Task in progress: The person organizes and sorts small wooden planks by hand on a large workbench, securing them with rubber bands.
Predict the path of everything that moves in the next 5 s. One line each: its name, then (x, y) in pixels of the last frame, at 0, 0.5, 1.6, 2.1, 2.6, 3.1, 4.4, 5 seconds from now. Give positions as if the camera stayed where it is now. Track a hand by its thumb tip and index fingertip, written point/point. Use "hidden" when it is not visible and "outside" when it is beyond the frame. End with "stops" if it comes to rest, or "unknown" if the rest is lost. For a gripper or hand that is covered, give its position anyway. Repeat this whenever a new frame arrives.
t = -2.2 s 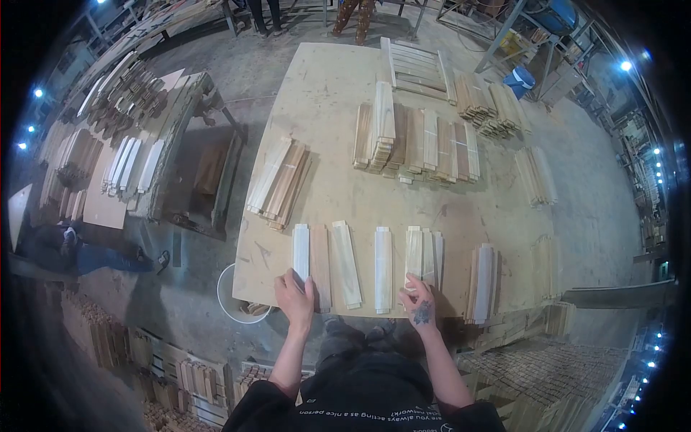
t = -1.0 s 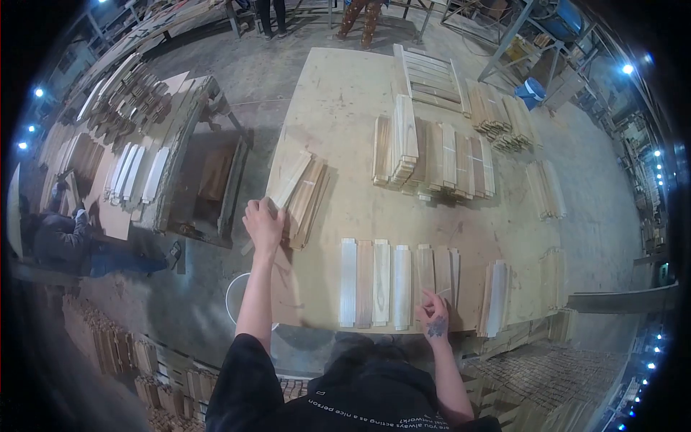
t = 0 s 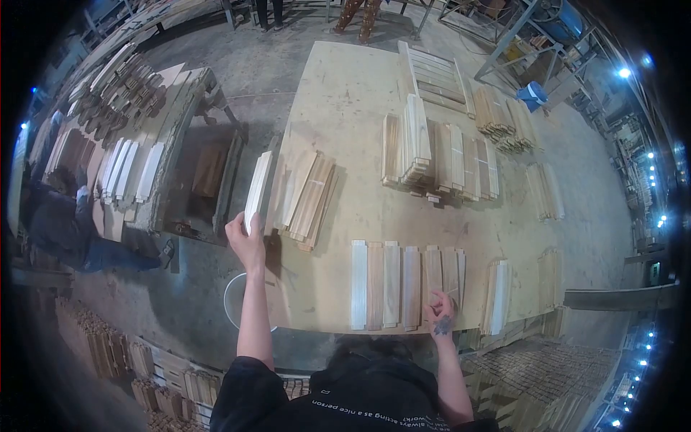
pale banded plank bundle: (258, 192) (292, 188) (365, 201) stops
pale plank bundle: (418, 129) (418, 129) (419, 119) (391, 100) hidden hidden hidden hidden
cream plank bundle: hidden hidden hidden (428, 129) (422, 102) (356, 91) (345, 102) (347, 109)
left hand: (254, 216)/(245, 214) (291, 218)/(274, 210) (430, 145)/(411, 134) (407, 121)/(393, 123) (421, 130)/(408, 120) (357, 116)/(344, 103) (335, 112)/(325, 99) (419, 146)/(405, 131)

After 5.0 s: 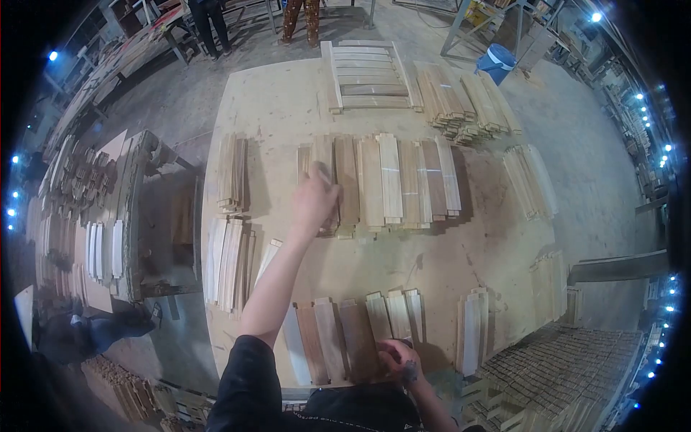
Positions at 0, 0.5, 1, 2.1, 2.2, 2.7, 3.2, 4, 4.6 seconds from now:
tan banded plank bundle: (322, 167) (305, 159) (219, 153) (250, 163) (250, 163) hidden hidden hidden hidden
whitish banded plank bundle: hidden hidden (324, 177) (324, 177) (323, 172) (262, 154) (251, 160) hidden hidden
light brown banded plank bundle: hidden hidden hidden hidden hidden (324, 184) (324, 184) (252, 151) (247, 159)
left hand: (332, 182)/(313, 168) (317, 174)/(297, 160) (225, 167)/(209, 158) (328, 190)/(302, 171) (339, 197)/(316, 179) (265, 175)/(249, 163) (303, 174)/(293, 165) (258, 160)/(243, 149) (263, 179)/(256, 176)

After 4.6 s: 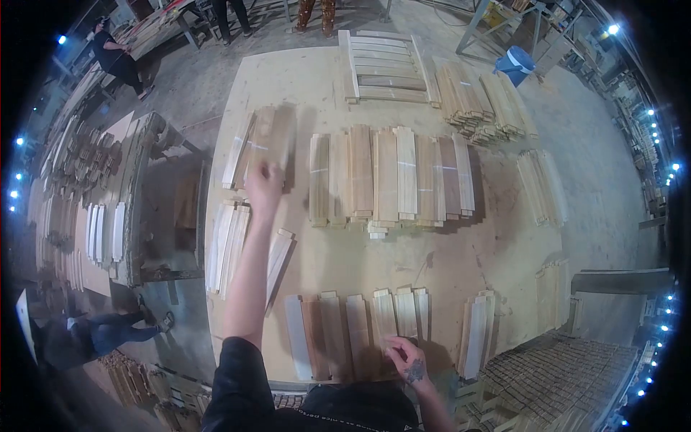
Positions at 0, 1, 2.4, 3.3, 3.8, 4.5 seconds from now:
beige banded plank bundle: (318, 176) (319, 169) (281, 141) (272, 144) stops
light banded plank bundle: hidden hidden (316, 175) (312, 164) (225, 143) (227, 152)
brown banded plank bundle: hidden hidden hidden hidden (319, 182) (308, 160)
left hand: (274, 166)/(267, 162) (345, 200)/(324, 187) (268, 171)/(257, 165) (311, 187)/(301, 171) (232, 152)/(230, 149) (308, 193)/(312, 177)

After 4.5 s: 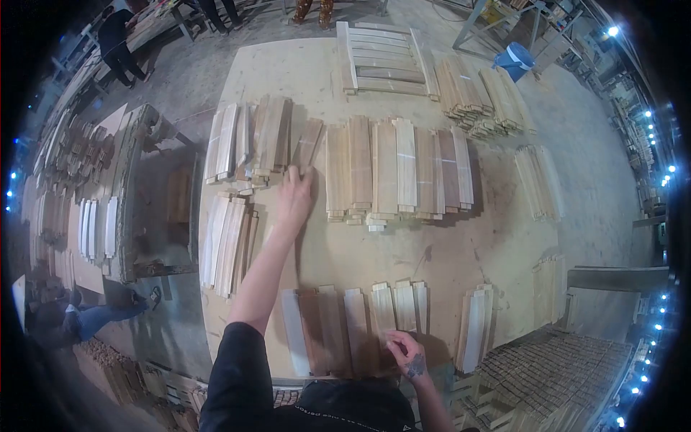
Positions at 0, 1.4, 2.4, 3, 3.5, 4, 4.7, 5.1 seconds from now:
brown banded plank bundle: (306, 151) (292, 145) stops
bunch of pale planks: (218, 240) (218, 240) (221, 306) (207, 336) (214, 338) (223, 337) (214, 338) (236, 355)
bunch of brown banded planks: (240, 247) (240, 247) (233, 309) (253, 326) (256, 332) (249, 336) (246, 335) (258, 347)
left hand: (305, 185)/(309, 169) (322, 209)/(313, 203) (231, 340)/(222, 333) (213, 360)/(213, 353) (229, 365)/(216, 356) (241, 369)/(223, 358) (233, 366)/(221, 356) (256, 385)/(235, 371)
right hand: (391, 343)/(389, 334) (392, 342)/(389, 333) (239, 353)/(252, 323) (267, 361)/(274, 335) (271, 366)/(278, 338) (269, 373)/(274, 340) (266, 376)/(272, 348) (273, 381)/(278, 368)

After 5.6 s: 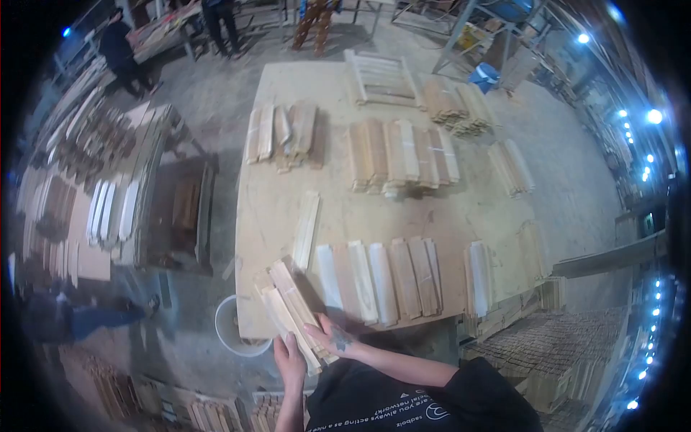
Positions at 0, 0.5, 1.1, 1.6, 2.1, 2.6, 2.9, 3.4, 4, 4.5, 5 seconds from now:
pale banded plank bundle: (307, 229) (307, 229) (307, 229) (303, 232) (308, 291) stops
white wooden plank: (329, 281) (329, 281) (329, 281) (329, 281) (329, 281) (333, 286) (335, 289) (338, 286) (342, 292) stops
white wooden plank: (382, 283) (382, 283) (382, 283) (382, 283) (382, 283) (382, 283) (382, 283) (382, 272) (397, 275) (390, 276) (388, 283)
bunch of pale planks: (283, 319) (352, 153) (362, 152) stops
bunch of brown banded planks: (299, 303) (457, 160) (430, 146) stops
left hand: (288, 336)/(291, 332) (355, 160)/(352, 175) (330, 150)/(328, 137) (307, 273)/(292, 256) (319, 337)/(304, 319) (342, 324)/(326, 312) (342, 320)/(325, 312) (335, 320)/(328, 310) (378, 326)/(375, 300) (388, 304)/(377, 286) (370, 319)/(357, 302)
right hand: (307, 325)/(311, 318) (457, 173)/(453, 178) (434, 158)/(440, 151) (433, 247)/(440, 232) (390, 314)/(392, 298) (420, 306)/(421, 291) (419, 310)/(423, 291) (375, 320)/(377, 291) (405, 311)/(408, 288) (402, 310)/(408, 290) (414, 312)/(421, 290)

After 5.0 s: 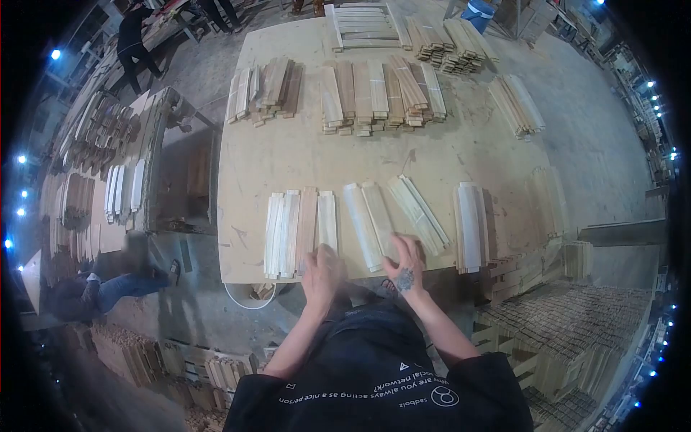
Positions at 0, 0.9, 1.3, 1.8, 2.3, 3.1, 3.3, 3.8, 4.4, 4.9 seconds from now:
pale banded plank bundle: (274, 234) (273, 231) (273, 231) (274, 229) (283, 231) (286, 252) (285, 250) (324, 154) (345, 92) (346, 91)
white wooden plank: (289, 233) (289, 233) (289, 233) (290, 231) (298, 233) (303, 255) stops
reddish wooden plank: (306, 228) (306, 228) (306, 228) (306, 228) (315, 231) (319, 245) stops
cream wooden plank: (327, 227) (327, 235) (327, 235) (327, 235) (334, 233) (336, 248) stops
white wooden plank: (362, 227) (362, 227) (362, 227) (362, 227) (351, 227) (352, 241) stops
yellowish wooden plank: (380, 221) (383, 223) (383, 223) (383, 223) (368, 223) (369, 237) stops
tan wooden plank: (415, 216) (408, 212) (403, 221) (402, 222) (385, 223) (386, 237) stops
pale narrow wooden plank: (425, 211) (419, 206) (422, 208) (420, 213) (404, 215) (405, 229) (406, 230) (406, 230) (405, 225) (404, 224)
left hand: (336, 264)/(321, 245) (266, 259)/(256, 252) (269, 260)/(261, 253) (269, 254)/(258, 246) (288, 261)/(279, 250) (287, 289)/(290, 289) (282, 289)/(286, 286) (316, 193)/(320, 186) (335, 123)/(321, 112) (317, 120)/(310, 111)
right hand: (388, 259)/(395, 235) (422, 234)/(430, 214) (417, 234)/(420, 225) (422, 237)/(433, 223) (406, 246)/(413, 230) (414, 255)/(413, 240) stops

